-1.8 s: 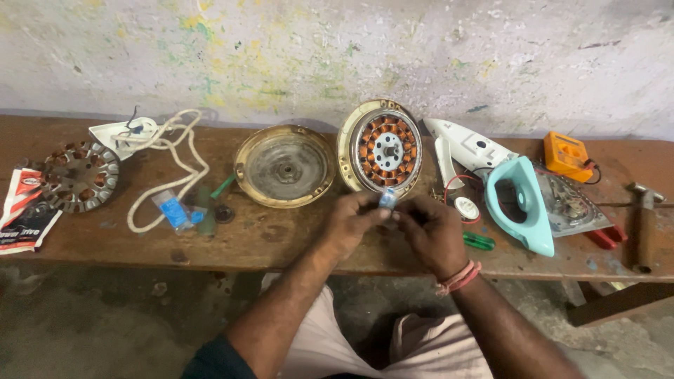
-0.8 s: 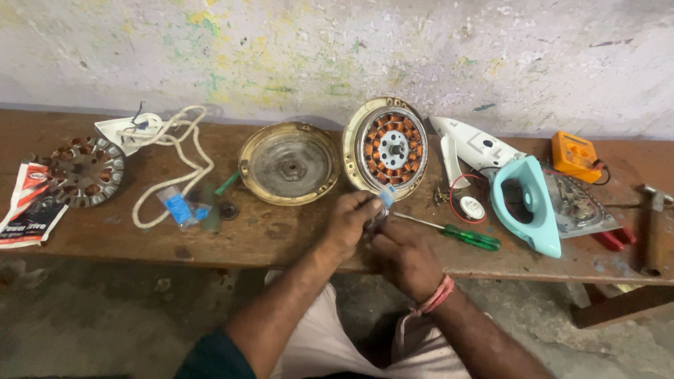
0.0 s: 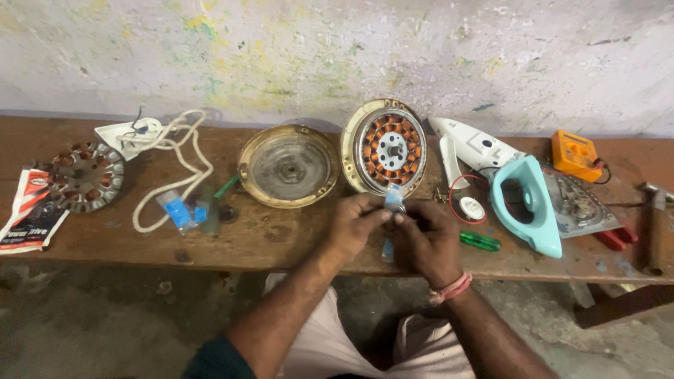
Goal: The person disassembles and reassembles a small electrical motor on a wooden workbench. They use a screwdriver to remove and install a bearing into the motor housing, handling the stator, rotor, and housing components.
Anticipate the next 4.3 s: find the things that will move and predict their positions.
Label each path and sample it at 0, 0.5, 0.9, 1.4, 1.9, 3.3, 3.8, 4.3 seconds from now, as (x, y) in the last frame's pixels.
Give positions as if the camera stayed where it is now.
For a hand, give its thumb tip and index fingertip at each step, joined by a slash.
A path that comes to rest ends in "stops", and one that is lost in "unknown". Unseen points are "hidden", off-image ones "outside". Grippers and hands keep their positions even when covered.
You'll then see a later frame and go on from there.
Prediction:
small steel ball bearing: (399, 208) (416, 212) (433, 216) (432, 219) (427, 220) (393, 225) (394, 229) (386, 210)
small blue plastic bearing wrapper: (394, 197) (360, 198) (373, 228) (295, 194) (213, 158) (167, 164) stops
left hand: (388, 213)/(395, 205) (354, 209)/(358, 193) (371, 249)/(373, 218) (385, 239)/(391, 230) (224, 153)/(224, 141) (387, 231)/(386, 207) (398, 230)/(381, 182) (386, 210)/(360, 159)
right hand: (401, 218)/(402, 208) (432, 217)/(422, 212) (460, 214)/(439, 213) (457, 215)/(439, 213) (449, 216)/(433, 215) (394, 240)/(401, 225) (391, 252)/(408, 191) (413, 255)/(429, 188)

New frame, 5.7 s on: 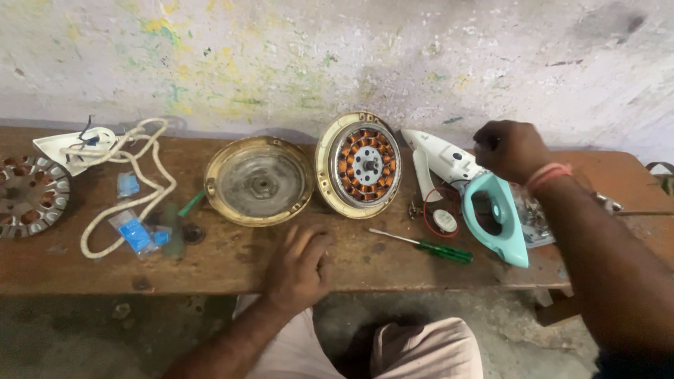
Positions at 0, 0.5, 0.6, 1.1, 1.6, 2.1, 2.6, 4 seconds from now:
round cream motor housing cover: (260, 181) (260, 181) (260, 181) (257, 182) (215, 152) (277, 232) (282, 238) (338, 251)
left hand: (322, 255)/(330, 236) (327, 258)/(330, 242) (327, 260)/(330, 242) (268, 226)/(266, 213) (203, 166)/(203, 153) (219, 231)/(242, 213) (232, 235)/(251, 228) (334, 347)/(330, 289)
right hand: (478, 150)/(479, 139) (467, 168)/(466, 156) (468, 168)/(465, 154) (393, 256)/(392, 238) (396, 254)/(396, 240) (337, 284)/(346, 235) (296, 292)/(297, 244) (381, 281)/(354, 265)

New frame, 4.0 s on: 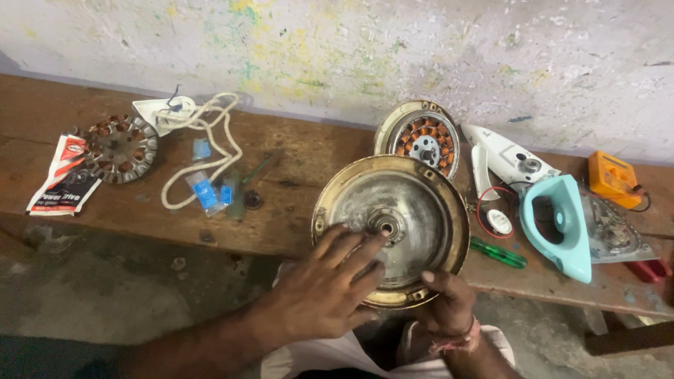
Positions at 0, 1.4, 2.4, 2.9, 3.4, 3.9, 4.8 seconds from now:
round cream motor housing cover: (391, 231) (381, 240) (362, 246) (358, 250) (360, 251) (363, 253) (400, 239)
left hand: (377, 323)/(378, 266) (364, 269)/(372, 248) (381, 272)/(370, 218) (389, 285)/(379, 224) (392, 296)/(382, 231) (392, 297)/(382, 227) (355, 277)/(380, 255)
right hand: (428, 269)/(401, 250) (411, 267)/(408, 219) (417, 238)/(429, 245) (407, 291)/(430, 213) (397, 309)/(422, 205) (389, 313)/(411, 206) (392, 245)/(378, 211)

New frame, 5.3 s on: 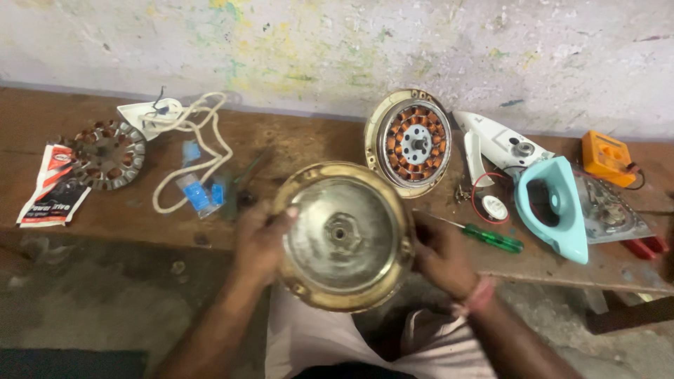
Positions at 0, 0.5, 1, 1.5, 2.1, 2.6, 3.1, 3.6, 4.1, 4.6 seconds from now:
round cream motor housing cover: (342, 236) (324, 234) (322, 225) (314, 221) (316, 220) (319, 220) (366, 236) (368, 234) (367, 234) (369, 240)
green-handled screwdriver: (470, 230) (464, 229) (443, 244) (380, 251) (368, 246) (371, 245) (416, 240) (418, 237) (416, 240) (394, 232)
left hand: (294, 213)/(299, 210) (284, 211)/(284, 205) (281, 209)/(279, 190) (272, 206)/(267, 185) (271, 207)/(267, 184) (279, 205)/(276, 186) (322, 226)/(320, 216) (324, 223)/(322, 213) (323, 224)/(321, 214) (322, 226)/(320, 218)
right hand: (402, 242)/(397, 221) (480, 251)/(474, 226) (466, 269)/(456, 241) (402, 274)/(389, 248) (388, 267)/(374, 243) (393, 267)/(376, 243) (431, 259)/(411, 239) (444, 260)/(417, 237) (438, 263)/(418, 243) (400, 225)/(391, 227)

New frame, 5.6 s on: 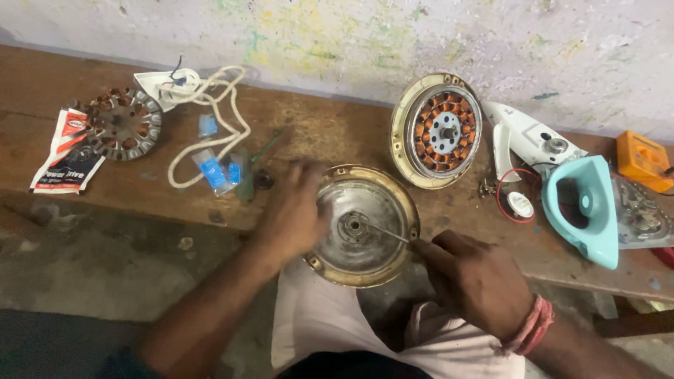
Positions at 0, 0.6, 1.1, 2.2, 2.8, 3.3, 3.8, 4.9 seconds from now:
green-handled screwdriver: (409, 242) (403, 237) (409, 240) (399, 235) (410, 234) (413, 235) (403, 230) (417, 230)
left hand: (329, 205)/(326, 168) (349, 233)/(344, 216) (348, 231)/(344, 218) (349, 229)/(340, 218) (368, 298)/(359, 227) (359, 292)/(355, 232) (360, 291)/(357, 234) (382, 292)/(364, 225)
right hand: (433, 274)/(414, 243) (429, 272)/(404, 242) (430, 273)/(401, 238) (424, 280)/(399, 248) (439, 265)/(414, 237) (436, 257)/(404, 238) (433, 258)/(407, 238) (444, 256)/(419, 228)

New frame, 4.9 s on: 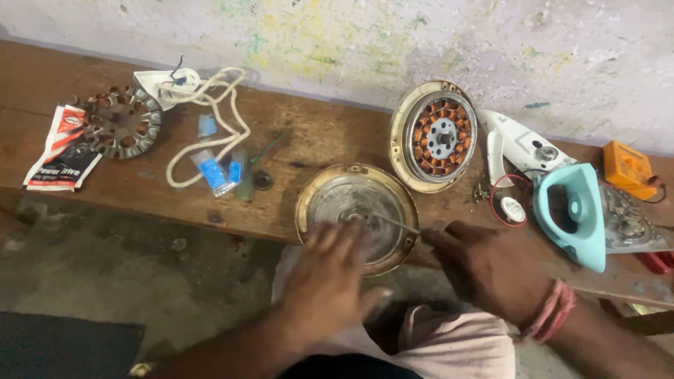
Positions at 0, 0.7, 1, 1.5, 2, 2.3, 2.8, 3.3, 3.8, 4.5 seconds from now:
green-handled screwdriver: (419, 233) (414, 241) (413, 236) (402, 233) (408, 232) (409, 230) (404, 224) (409, 220) (409, 219) (410, 225)
left hand: (383, 293)/(367, 227) (362, 275)/(355, 237) (362, 277)/(354, 234) (362, 277)/(353, 229) (362, 277)/(354, 233) (363, 273)/(355, 231) (361, 277)/(354, 232) (360, 277)/(356, 238) (360, 272)/(354, 242) (406, 288)/(382, 231)
right hand: (445, 258)/(421, 231) (438, 282)/(414, 245) (436, 271)/(416, 239) (428, 273)/(411, 244) (428, 262)/(407, 237) (420, 247)/(407, 233) (422, 247)/(406, 232) (421, 228)/(412, 224) (428, 227)/(414, 227) (431, 243)/(407, 228)

